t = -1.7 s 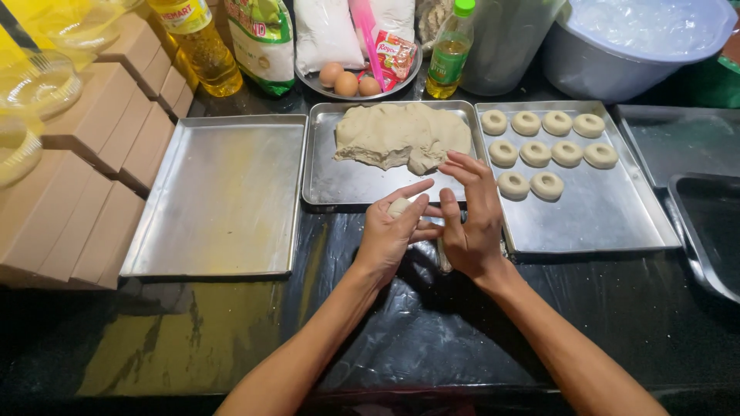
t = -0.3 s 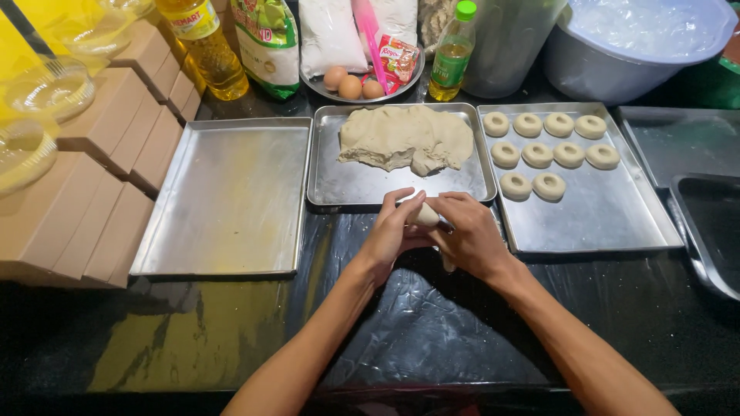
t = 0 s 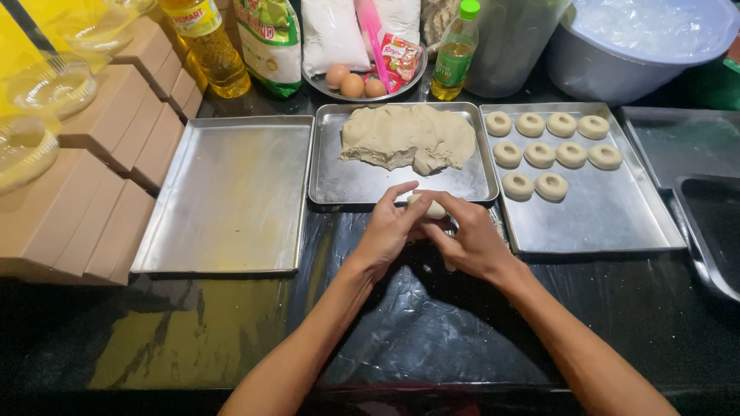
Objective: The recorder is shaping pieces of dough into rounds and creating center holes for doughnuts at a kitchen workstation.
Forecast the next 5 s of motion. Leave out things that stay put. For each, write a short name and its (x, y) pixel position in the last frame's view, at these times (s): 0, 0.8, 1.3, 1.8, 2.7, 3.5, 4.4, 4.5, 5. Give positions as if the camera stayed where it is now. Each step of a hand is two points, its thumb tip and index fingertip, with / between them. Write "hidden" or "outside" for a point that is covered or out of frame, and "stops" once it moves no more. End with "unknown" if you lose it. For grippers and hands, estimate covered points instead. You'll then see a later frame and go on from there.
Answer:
small ball of dough: (429, 207) (445, 203) (473, 206) (457, 206) hidden (439, 238) (408, 219) (406, 218) (424, 220)
left hand: (424, 198)/(420, 183) (378, 174)/(406, 184) (392, 175)/(422, 193) (387, 176)/(409, 190) (382, 162)/(438, 167) (431, 191)/(478, 211) (408, 179)/(434, 196) (399, 179)/(421, 202) (414, 176)/(436, 191)
right hand: (424, 226)/(421, 196) (434, 212)/(425, 181) (457, 196)/(453, 216) (442, 200)/(428, 191) (405, 241)/(395, 194) (452, 198)/(451, 157) (454, 198)/(454, 179) (446, 201)/(444, 181) (413, 245)/(408, 195)

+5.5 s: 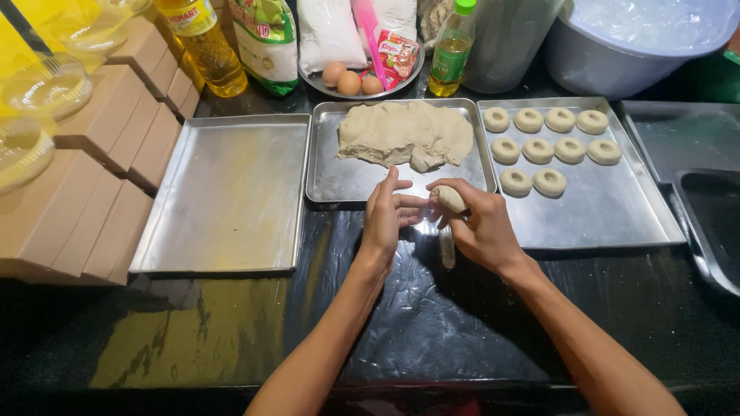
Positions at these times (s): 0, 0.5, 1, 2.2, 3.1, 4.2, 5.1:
small ball of dough: (449, 199) (437, 204) (444, 207) hidden hidden (410, 215) (436, 198)
left hand: (390, 171)/(412, 183) (390, 173)/(416, 186) (395, 173)/(417, 185) (388, 178)/(457, 186) (436, 196)/(454, 193) (406, 181)/(414, 224) (392, 174)/(406, 181)
right hand: (450, 213)/(432, 186) (450, 190)/(420, 189) (430, 213)/(423, 200) (402, 233)/(398, 176) (445, 177)/(451, 159) (441, 190)/(440, 181) (427, 213)/(433, 183)

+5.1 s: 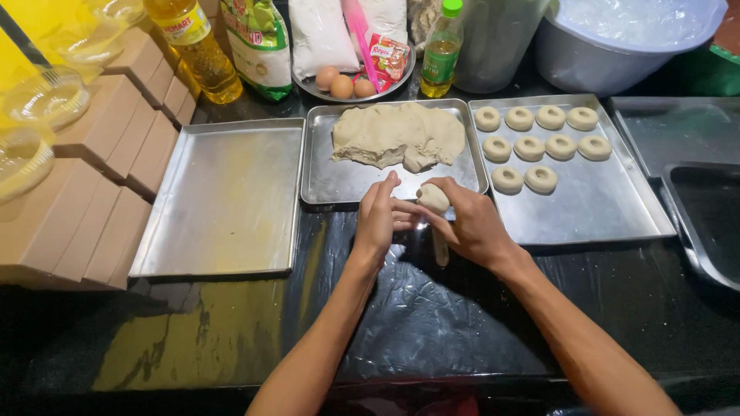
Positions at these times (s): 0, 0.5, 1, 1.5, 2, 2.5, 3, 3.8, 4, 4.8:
small ball of dough: (432, 198) (438, 197) (429, 205) (442, 202) (438, 202) hidden hidden hidden (418, 213) (404, 226)
left hand: (388, 175)/(402, 181) (389, 175)/(406, 183) (392, 176)/(406, 184) (394, 176)/(413, 184) (402, 178)/(419, 190) (372, 173)/(417, 182) (393, 184)/(462, 182) (424, 194)/(449, 199) (434, 203)/(438, 182) (392, 178)/(415, 214)
right hand: (423, 213)/(429, 183) (432, 196)/(421, 196) (430, 199)/(411, 189) (424, 218)/(417, 178) (423, 204)/(408, 189) (405, 218)/(397, 185) (391, 225)/(393, 170) (437, 190)/(437, 161) (445, 188)/(442, 170) (442, 196)/(435, 184)

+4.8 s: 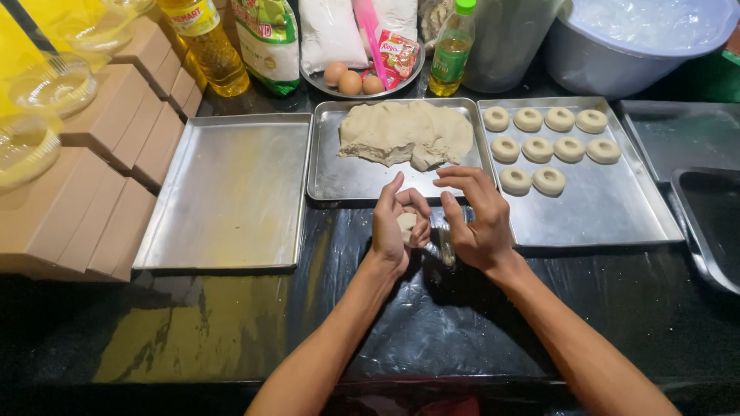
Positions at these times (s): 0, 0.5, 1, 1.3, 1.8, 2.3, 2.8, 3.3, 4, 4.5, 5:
small ball of dough: (407, 224) (411, 221) hidden hidden hidden (428, 243) hidden hidden hidden hidden hidden
left hand: (396, 175)/(419, 212) (401, 177)/(421, 211) (403, 177)/(443, 181) (403, 172)/(437, 185) (387, 178)/(448, 181) (393, 181)/(460, 188) (391, 186)/(451, 177) (396, 184)/(462, 188) (411, 180)/(477, 194) (383, 182)/(444, 172) (403, 183)/(462, 191)
right hand: (447, 195)/(440, 182) (435, 203)/(429, 189) (435, 204)/(436, 201) (461, 185)/(460, 199) (383, 260)/(378, 206) (423, 212)/(405, 172) (384, 271)/(385, 190) (427, 200)/(412, 162) (399, 248)/(398, 181) (412, 222)/(412, 164) (400, 246)/(399, 179)

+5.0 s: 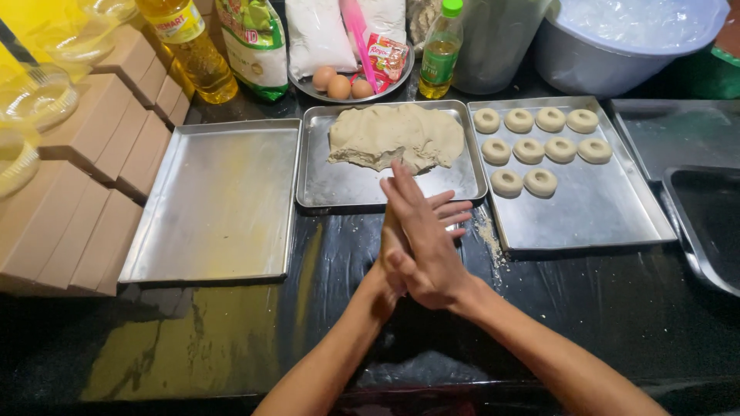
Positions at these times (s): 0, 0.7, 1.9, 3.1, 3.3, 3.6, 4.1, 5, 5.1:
small ball of dough: hidden hidden hidden hidden (445, 240) (426, 208) (423, 210) (429, 217) (429, 218)
left hand: (392, 185)/(452, 192) (318, 178)/(397, 159) (378, 191)/(447, 186) (408, 195)/(470, 204) (449, 219)/(472, 210) (434, 204)/(435, 188) (435, 210)/(427, 181) (421, 198)/(418, 179) (423, 196)/(418, 177)
right hand: (389, 249)/(387, 181) (365, 276)/(354, 210) (416, 211)/(424, 155) (419, 231)/(420, 160) (458, 191)/(463, 142) (435, 214)/(422, 186) (424, 229)/(416, 188) (413, 233)/(421, 198) (409, 238)/(415, 194)

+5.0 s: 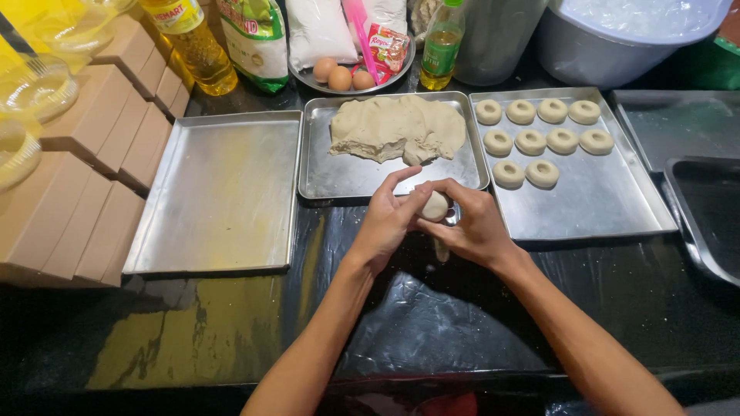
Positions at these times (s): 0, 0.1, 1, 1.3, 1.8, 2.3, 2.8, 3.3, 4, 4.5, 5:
left hand: (426, 188)/(423, 170) (427, 186)/(422, 167) (442, 210)/(419, 162) (449, 213)/(428, 166) (449, 216)/(428, 163) (432, 189)/(425, 166) (449, 214)/(430, 166) (448, 222)/(434, 170) (449, 216)/(430, 169) (430, 191)/(427, 170) (422, 183)/(427, 170)
right hand: (417, 223)/(426, 188) (414, 228)/(419, 183) (424, 225)/(419, 185) (427, 212)/(436, 188) (426, 217)/(421, 189) (421, 226)/(424, 192) (427, 226)/(416, 193) (433, 228)/(419, 194) (431, 224)/(421, 184) (423, 223)/(419, 187) (427, 217)/(422, 180)

